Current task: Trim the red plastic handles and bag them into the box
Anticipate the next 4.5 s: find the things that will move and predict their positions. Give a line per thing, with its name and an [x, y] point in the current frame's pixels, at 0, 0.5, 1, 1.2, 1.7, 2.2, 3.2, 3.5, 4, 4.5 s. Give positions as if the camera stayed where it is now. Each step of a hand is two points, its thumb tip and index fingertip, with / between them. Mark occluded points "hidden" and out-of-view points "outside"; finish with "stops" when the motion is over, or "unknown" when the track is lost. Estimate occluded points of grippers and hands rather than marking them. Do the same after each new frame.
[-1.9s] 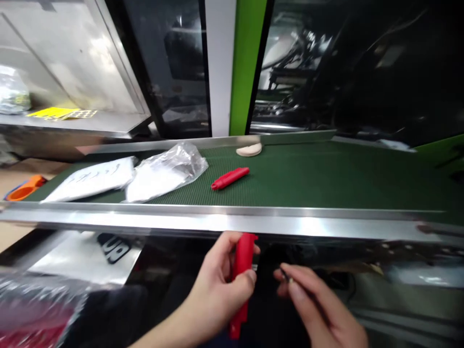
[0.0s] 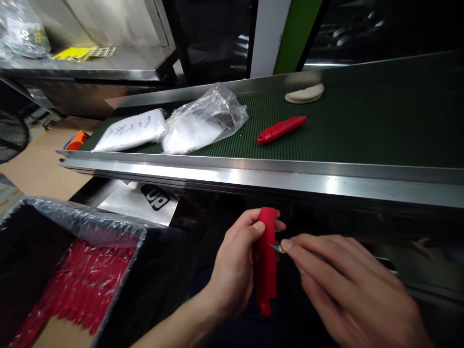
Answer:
red plastic handle: [267, 261] [262, 237] [268, 252] [269, 265] [273, 271] [276, 283] [280, 290] [280, 293] [275, 302] [272, 309]
cream-handled trimming knife: [283, 249] [279, 270] [312, 255] [310, 242] [339, 245] [338, 248] [341, 250] [340, 251] [345, 255] [393, 244]
left hand: [263, 222]/[277, 218] [258, 204]/[272, 199] [293, 228]/[280, 214] [305, 249]/[285, 238] [308, 258]/[290, 246] [311, 257]/[294, 245] [316, 262]/[300, 253] [310, 263]/[306, 260] [291, 250]/[319, 266] [277, 253]/[305, 288]
right hand: [310, 266]/[288, 252] [309, 285]/[282, 274] [333, 275]/[319, 258] [332, 260]/[319, 245] [321, 250]/[306, 234] [331, 261]/[314, 243] [332, 261]/[316, 246] [327, 261]/[312, 247] [327, 262]/[313, 249] [366, 253]/[385, 234]

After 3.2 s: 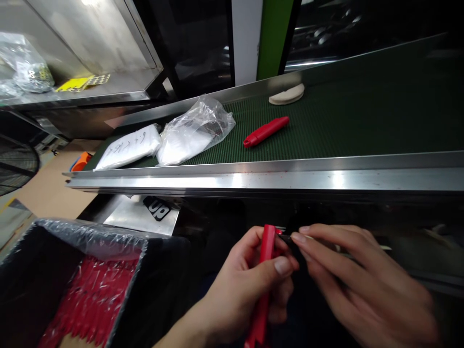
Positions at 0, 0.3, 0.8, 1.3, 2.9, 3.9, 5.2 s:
red plastic handle: [262, 287] [261, 290] [256, 299] [262, 308] [210, 240] [179, 240] [251, 239]
cream-handled trimming knife: [326, 245] [326, 246] [330, 249] [373, 234] [325, 144] [323, 147] [323, 147]
small clear plastic bag: hidden hidden hidden hidden hidden [187, 169] [229, 225]
left hand: [293, 257]/[284, 250] [286, 259]/[288, 257] [270, 247]/[297, 261] [266, 252]/[293, 285] [202, 206]/[219, 198] [180, 229]/[191, 220] [220, 223]/[218, 229]
right hand: [317, 256]/[296, 242] [312, 256]/[293, 243] [311, 257]/[294, 246] [349, 245]/[352, 225] [330, 157]/[312, 143] [179, 163]/[183, 167] [278, 261]/[268, 254]

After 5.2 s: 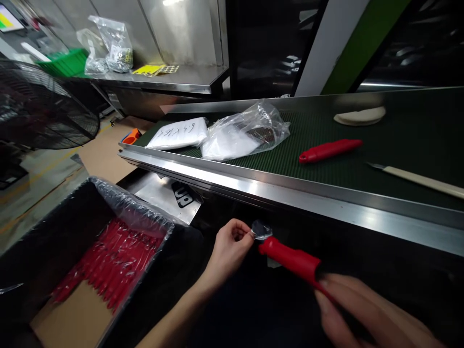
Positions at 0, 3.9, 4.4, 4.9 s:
red plastic handle: [330, 151] [215, 207] hidden hidden
left hand: [255, 231]/[250, 236] [197, 230]/[181, 188] unknown
right hand: [326, 298]/[319, 287] [222, 215]/[205, 204] [232, 145]/[237, 143] [244, 142]/[252, 150]

